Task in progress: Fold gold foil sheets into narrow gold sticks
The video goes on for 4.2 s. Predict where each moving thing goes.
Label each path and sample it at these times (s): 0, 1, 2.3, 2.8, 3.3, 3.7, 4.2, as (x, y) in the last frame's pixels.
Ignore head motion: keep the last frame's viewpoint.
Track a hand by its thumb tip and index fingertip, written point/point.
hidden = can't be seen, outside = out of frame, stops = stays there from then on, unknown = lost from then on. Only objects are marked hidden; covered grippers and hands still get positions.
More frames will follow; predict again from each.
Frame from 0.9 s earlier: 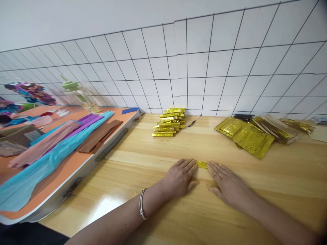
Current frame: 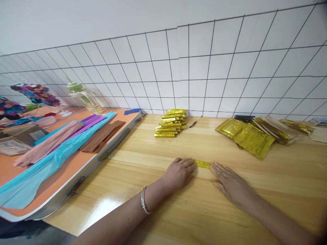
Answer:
folded gold foil strip: (203, 164) hidden (205, 157) stops
left hand: (194, 174)/(198, 165) (204, 172)/(206, 156) (199, 165)/(197, 159) (202, 165)/(203, 154) (199, 167)/(201, 157) (193, 164)/(198, 157) (193, 157)/(196, 156)
right hand: (217, 183)/(211, 167) (204, 167)/(203, 152) (209, 168)/(210, 153) (213, 171)/(211, 156) (212, 170)/(209, 155) (211, 171)/(207, 156) (215, 163)/(210, 155)

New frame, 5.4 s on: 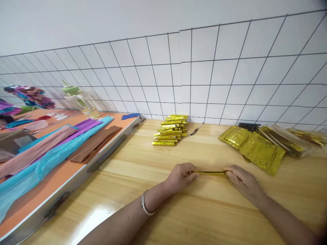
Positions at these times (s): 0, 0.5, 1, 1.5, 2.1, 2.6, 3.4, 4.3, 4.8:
folded gold foil strip: (211, 173) (210, 174) (208, 178) (205, 177) (205, 178) (204, 177) (203, 179) (205, 175) (209, 162)
left hand: (198, 175)/(197, 177) (201, 180)/(201, 175) (200, 175)/(200, 178) (194, 172)/(198, 171) (193, 174)/(198, 174) (194, 171)/(195, 173) (190, 175)/(192, 175) (192, 171)/(193, 172) (197, 167)/(199, 157)
right hand: (230, 176)/(224, 172) (229, 179)/(223, 175) (226, 181)/(219, 174) (222, 183)/(216, 180) (222, 183)/(216, 180) (222, 183)/(215, 180) (224, 183)/(219, 180) (227, 181)/(222, 179) (228, 176)/(227, 175)

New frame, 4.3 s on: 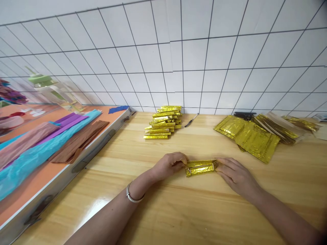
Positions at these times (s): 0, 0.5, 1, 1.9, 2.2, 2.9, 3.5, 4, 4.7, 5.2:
folded gold foil strip: (200, 167) (204, 154) (201, 172) (216, 179) (220, 180) (217, 174) (214, 171) (213, 171) (213, 175) (211, 174)
left hand: (186, 164)/(187, 165) (190, 161)/(193, 149) (199, 168)/(198, 166) (207, 174)/(204, 172) (208, 180)/(205, 166) (200, 179)/(209, 178) (199, 175)/(203, 175) (197, 172)/(198, 172) (198, 179)/(201, 176) (198, 178)/(200, 177)
right hand: (222, 172)/(217, 171) (224, 167)/(222, 166) (220, 175)/(218, 168) (220, 174)/(216, 174) (224, 174)/(217, 173) (228, 169)/(225, 165) (233, 183)/(229, 183) (233, 183)/(228, 182) (205, 161)/(198, 160) (204, 159)/(199, 159)

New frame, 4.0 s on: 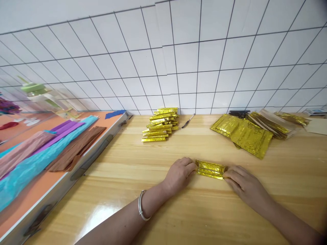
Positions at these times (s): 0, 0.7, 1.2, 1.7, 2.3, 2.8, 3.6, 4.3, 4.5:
left hand: (195, 171)/(196, 172) (196, 178)/(199, 175) (196, 177)/(199, 176) (194, 175)/(197, 172) (195, 164)/(192, 163) (189, 164)/(191, 163) (194, 164)/(196, 163) stops
right hand: (229, 180)/(225, 179) (203, 160)/(196, 160) (201, 158)/(197, 159) (200, 160)/(194, 157) (199, 160)/(199, 161) (202, 162)/(197, 165) (202, 162)/(197, 165) (205, 165)/(198, 169) (205, 165)/(198, 168)

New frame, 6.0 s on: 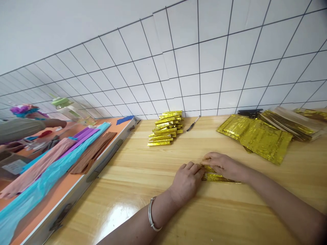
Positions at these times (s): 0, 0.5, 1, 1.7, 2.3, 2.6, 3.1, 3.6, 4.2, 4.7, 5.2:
folded gold foil strip: (217, 177) (214, 176) (214, 175) (219, 184) (217, 181) (216, 181) (216, 182) (216, 185) stops
left hand: (201, 177)/(207, 171) (203, 179)/(207, 176) (200, 183)/(208, 176) (202, 187)/(208, 183) (202, 183)/(203, 185) (199, 188)/(201, 188) (198, 185)/(202, 185) (197, 188)/(199, 190) (198, 185)/(197, 189) (205, 201)/(207, 201) (201, 212)/(210, 198)
right hand: (211, 167)/(201, 165) (210, 170)/(201, 168) (213, 168)/(202, 169) (242, 206)/(240, 200) (239, 193)/(235, 194) (242, 199)/(238, 200) (241, 198)/(235, 195) (241, 196)/(240, 200) (240, 193)/(243, 199) (241, 197)/(234, 195) (244, 208)/(225, 195)

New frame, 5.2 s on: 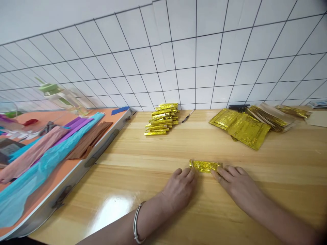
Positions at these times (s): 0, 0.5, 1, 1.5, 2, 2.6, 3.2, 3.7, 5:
folded gold foil strip: (205, 166) (204, 169) (194, 174) (202, 160) (196, 157) stops
left hand: (192, 185)/(199, 175) (191, 174)/(196, 168) (196, 168)/(199, 165) (198, 157)/(205, 159) (177, 162)/(187, 157) (179, 163)/(186, 159) (181, 161)/(183, 162) (182, 159)/(185, 158) (183, 156)/(183, 157)
right hand: (226, 181)/(212, 173) (222, 197)/(210, 186) (212, 175)/(206, 177) (219, 163)/(208, 157) (218, 164)/(210, 162) (222, 165)/(210, 158) (214, 166)/(210, 165) (214, 163)/(210, 162) (214, 162)/(212, 160)

